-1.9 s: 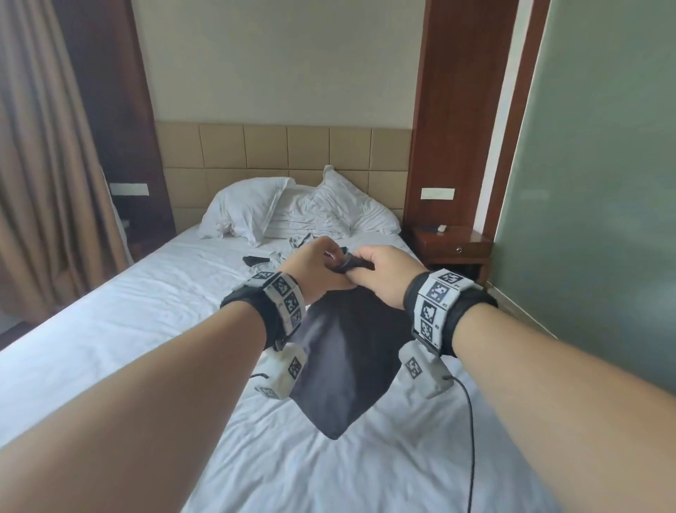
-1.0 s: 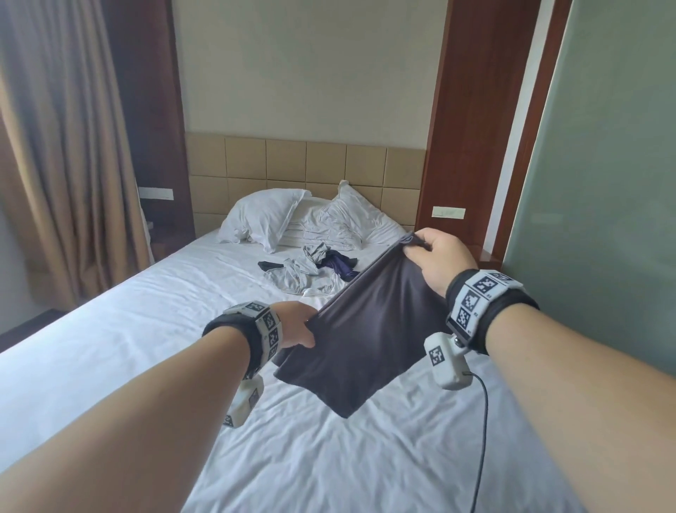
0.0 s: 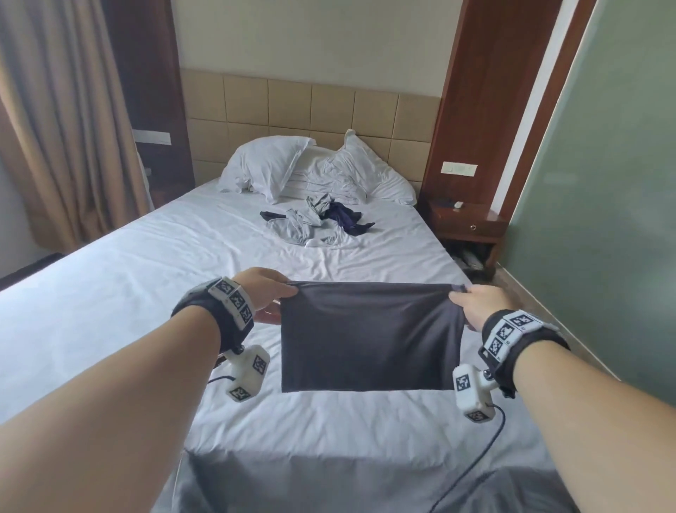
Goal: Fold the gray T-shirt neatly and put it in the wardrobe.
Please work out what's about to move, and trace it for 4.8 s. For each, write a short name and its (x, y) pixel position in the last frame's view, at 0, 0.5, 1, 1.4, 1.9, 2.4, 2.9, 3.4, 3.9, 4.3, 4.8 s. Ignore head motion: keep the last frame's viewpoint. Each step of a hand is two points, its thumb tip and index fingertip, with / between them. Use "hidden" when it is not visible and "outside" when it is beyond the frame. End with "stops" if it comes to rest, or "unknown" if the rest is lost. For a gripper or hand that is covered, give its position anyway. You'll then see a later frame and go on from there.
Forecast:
dark gray T-shirt: (370, 336) (357, 380) (359, 384) (370, 369) (539, 193) outside outside hidden hidden hidden hidden
left hand: (294, 296)/(293, 293) (308, 335)/(304, 340) (309, 346)/(303, 352) (324, 324)/(317, 333) (480, 161)/(477, 161) (652, 48)/(650, 39) outside outside unknown
right hand: (447, 297)/(453, 310) (420, 346)/(422, 355) (409, 353)/(416, 366) (424, 337)/(430, 356) (634, 194)/(641, 191) outside unknown

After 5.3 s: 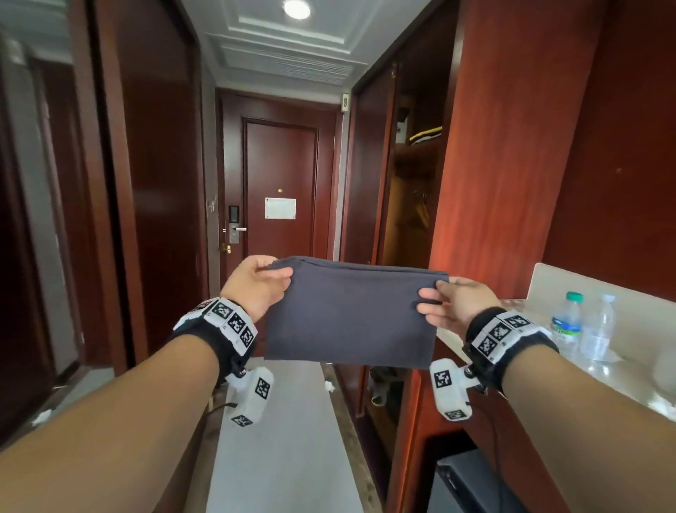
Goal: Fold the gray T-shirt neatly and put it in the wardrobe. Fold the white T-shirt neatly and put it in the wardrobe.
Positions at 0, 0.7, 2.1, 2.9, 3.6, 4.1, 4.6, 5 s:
dark gray T-shirt: (353, 313) (357, 197) (403, 119) (421, 124) (411, 135) (399, 140) (399, 140) hidden
left hand: (292, 278)/(286, 269) (329, 202)/(331, 171) (408, 118)/(404, 98) (426, 120)/(427, 105) (415, 134)/(419, 130) (413, 122)/(416, 114) (416, 138)/(422, 137) (418, 182)/(442, 169)
right hand: (438, 281)/(437, 279) (373, 194)/(397, 170) (434, 106)/(429, 75) (445, 118)/(457, 90) (443, 121)/(446, 121) (428, 122)/(429, 124) (411, 131)/(420, 131) (403, 187)/(415, 179)

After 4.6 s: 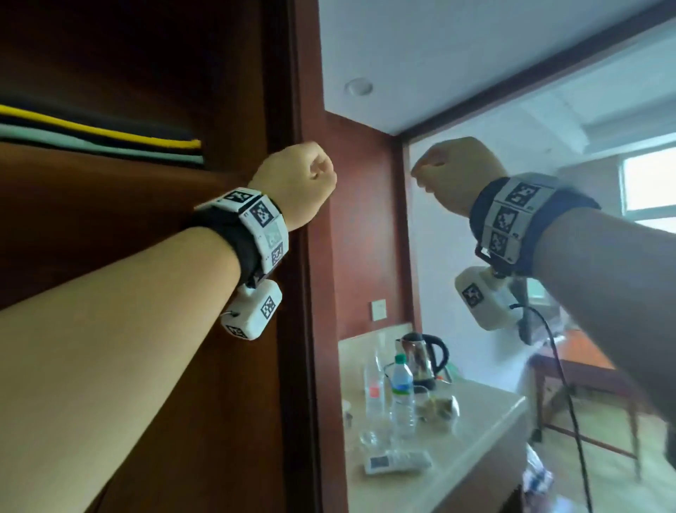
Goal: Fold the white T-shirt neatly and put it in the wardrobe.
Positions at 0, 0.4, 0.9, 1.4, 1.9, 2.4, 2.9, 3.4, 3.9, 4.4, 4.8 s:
left hand: (337, 174)/(337, 175) (579, 276)/(557, 258) outside outside outside outside outside outside outside outside outside
right hand: (428, 170)/(417, 175) (661, 282)/(662, 271) outside outside outside outside outside outside outside outside outside

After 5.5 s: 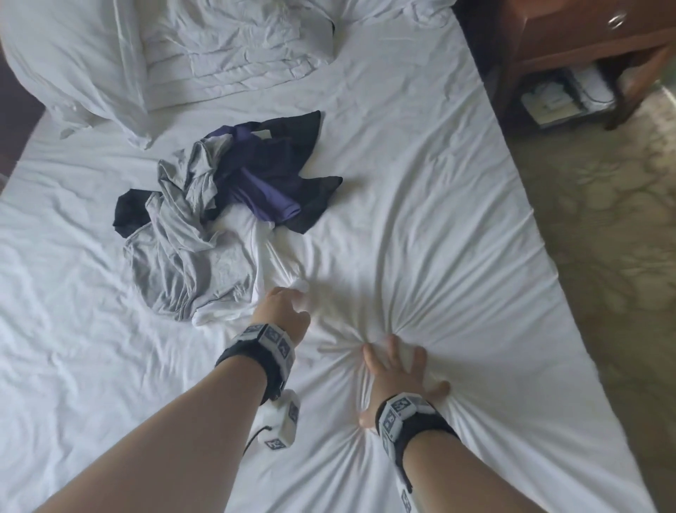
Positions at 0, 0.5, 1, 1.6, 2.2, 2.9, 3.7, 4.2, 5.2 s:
white T-shirt: (259, 270) (312, 369) hidden hidden hidden hidden hidden hidden hidden
left hand: (300, 313)/(302, 294) (301, 345)/(296, 309) unknown
right hand: (368, 409)/(366, 344) (343, 397)/(353, 303) unknown

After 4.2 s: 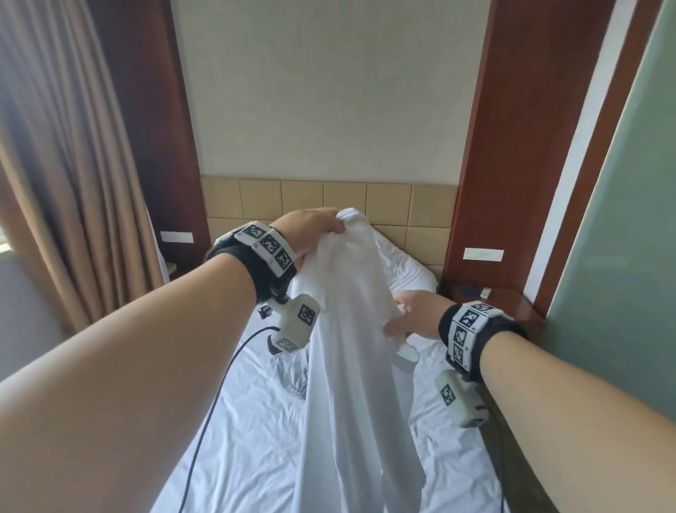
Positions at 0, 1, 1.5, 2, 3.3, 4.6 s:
white T-shirt: (357, 365) (327, 371) (350, 461) (323, 451) (325, 508) (338, 476)
left hand: (342, 235)/(349, 234) (188, 239)/(188, 243) unknown
right hand: (384, 332)/(388, 321) (412, 322)/(412, 327) (405, 397)/(402, 388) (382, 354)/(391, 348) outside outside

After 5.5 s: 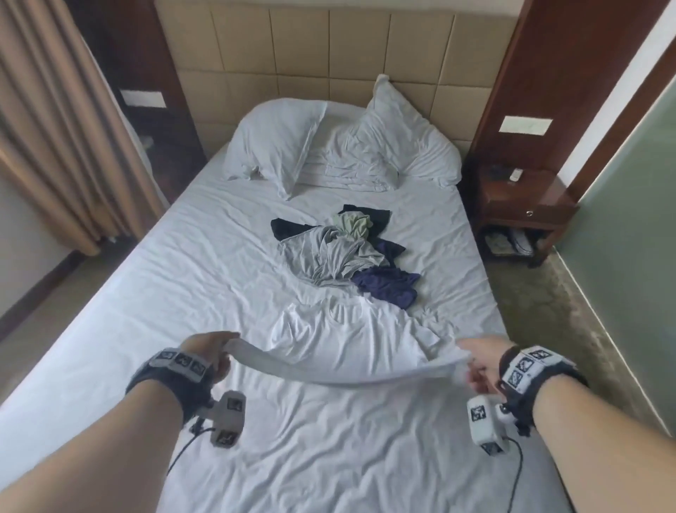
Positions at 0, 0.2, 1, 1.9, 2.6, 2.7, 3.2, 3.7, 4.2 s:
white T-shirt: (349, 344) (356, 257) (336, 321) (332, 391) (330, 425) (330, 425) (330, 425) (316, 386) (312, 388)
left hand: (237, 329)/(227, 339) (219, 147)/(217, 146) (249, 386)/(245, 391) outside outside (248, 490)/(240, 473) (370, 390)/(374, 382) (394, 361)/(389, 345) (419, 376)/(400, 347)
right hand: (458, 336)/(464, 351) (532, 158)/(520, 168) (439, 396)/(443, 398) outside outside outside (457, 429)/(457, 441) (419, 376)/(422, 375) (433, 381)/(434, 374)

